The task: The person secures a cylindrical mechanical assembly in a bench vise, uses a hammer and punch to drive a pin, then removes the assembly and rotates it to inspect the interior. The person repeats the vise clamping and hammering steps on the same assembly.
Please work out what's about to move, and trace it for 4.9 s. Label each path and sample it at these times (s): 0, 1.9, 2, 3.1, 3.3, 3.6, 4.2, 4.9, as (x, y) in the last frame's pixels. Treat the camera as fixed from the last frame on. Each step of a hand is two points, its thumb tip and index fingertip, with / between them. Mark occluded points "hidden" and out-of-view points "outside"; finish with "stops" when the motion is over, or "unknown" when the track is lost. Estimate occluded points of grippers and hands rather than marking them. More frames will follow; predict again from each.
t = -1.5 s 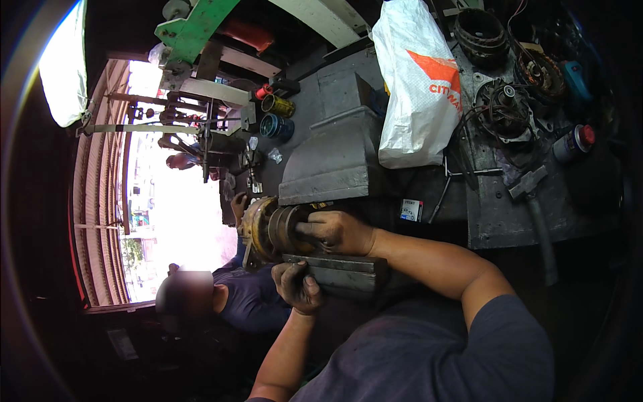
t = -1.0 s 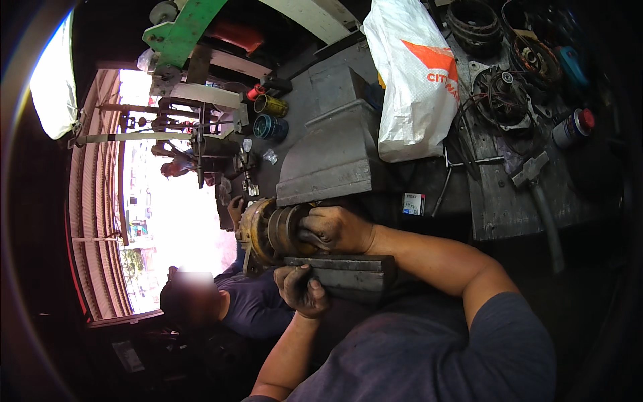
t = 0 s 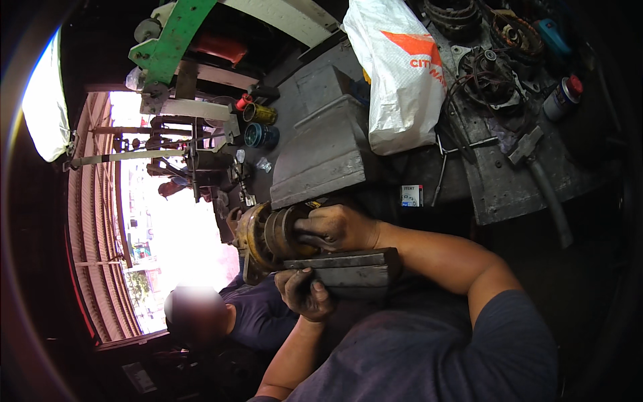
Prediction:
left hand: (321, 283)/(307, 270) (326, 252)/(309, 240) (328, 248)/(311, 236) (319, 283)/(305, 271) (320, 283)/(304, 270) (319, 287)/(303, 274) stops
right hand: (306, 242)/(298, 234) (297, 242)/(291, 233) (297, 241)/(294, 231) (300, 243)/(295, 237) (301, 243)/(294, 237) (334, 244)/(302, 235) (328, 255)/(296, 242) (303, 245)/(297, 234)

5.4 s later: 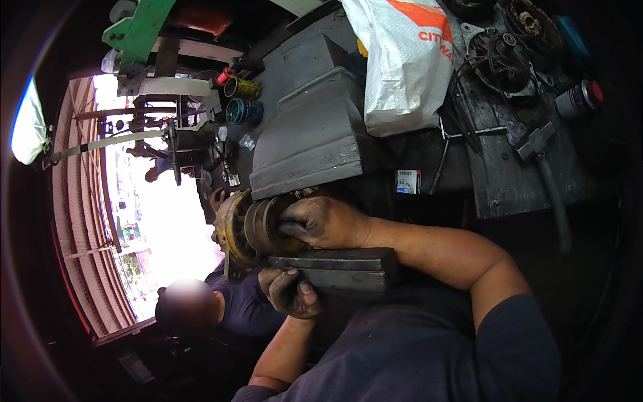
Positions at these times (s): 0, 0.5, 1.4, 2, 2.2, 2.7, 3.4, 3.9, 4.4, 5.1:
right hand: (289, 233)/(274, 222) (318, 236)/(285, 230) (291, 237)/(285, 227) (303, 229)/(287, 215) (326, 230)/(288, 219) (322, 237)/(288, 229) (299, 242)/(282, 227) (320, 235)/(289, 227) (316, 240)/(284, 233) (317, 240)/(283, 232)

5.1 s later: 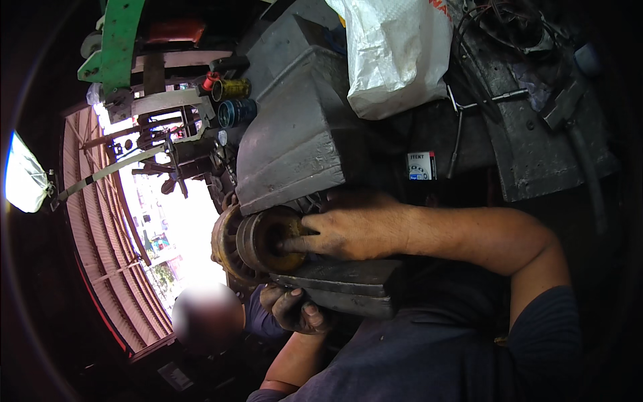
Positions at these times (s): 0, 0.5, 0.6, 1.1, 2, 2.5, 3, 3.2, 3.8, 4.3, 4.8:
sledge hammer with grey pipe handle: (583, 149) (583, 149) (583, 149) (583, 149) (583, 149) (583, 149) (583, 149) (583, 149) (578, 113) (579, 133) (520, 296)
left hand: (314, 309)/(298, 291) (314, 308)/(298, 290) (314, 308)/(298, 290) (315, 308)/(299, 292) (308, 281)/(301, 272) (310, 280)/(301, 269) (329, 272)/(315, 269) (329, 274)/(312, 276) (370, 277)/(351, 269) (403, 299)/(392, 288) (385, 237)/(376, 225)
right hand: (323, 246)/(284, 243) (316, 245)/(283, 238) (317, 245)/(284, 238) (310, 253)/(275, 237) (323, 227)/(285, 218) (326, 224)/(286, 223) (411, 184)/(386, 174) (539, 132)/(545, 99) (565, 100)/(575, 83) (563, 101)/(571, 92) (511, 295)/(514, 278)

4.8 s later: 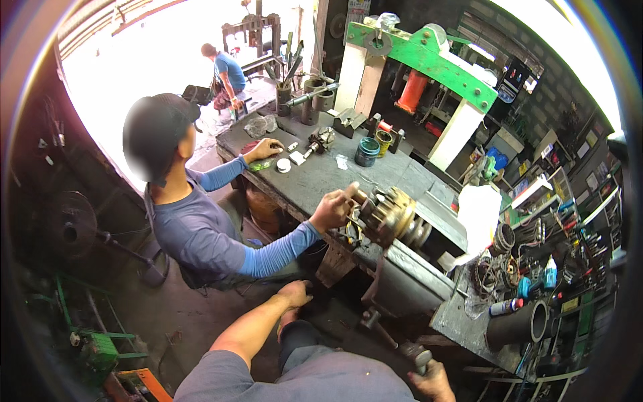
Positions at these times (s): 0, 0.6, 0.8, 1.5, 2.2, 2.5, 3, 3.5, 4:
sledge hammer with grey pipe handle: (424, 370) (382, 390) hidden hidden hidden hidden (465, 347) (470, 328) (470, 328)
ball-peen hammer with dark grip: hidden hidden hidden hidden (296, 299) (287, 330) (397, 336) (432, 272) (448, 294)
left hand: (311, 298)/(309, 286) (349, 210)/(366, 209) (334, 214)/(353, 215) (311, 235)/(309, 225) (290, 319)/(295, 328) (309, 356)/(309, 355) (384, 365)/(379, 361) (425, 285)/(415, 275) (441, 304)/(445, 285)
right hand: (411, 373)/(414, 365) outside/(390, 398) (390, 401)/(396, 397) (390, 384)/(396, 383) (401, 363)/(406, 361) (412, 378)/(418, 375) (456, 353)/(463, 347) (445, 344)/(459, 337) outside

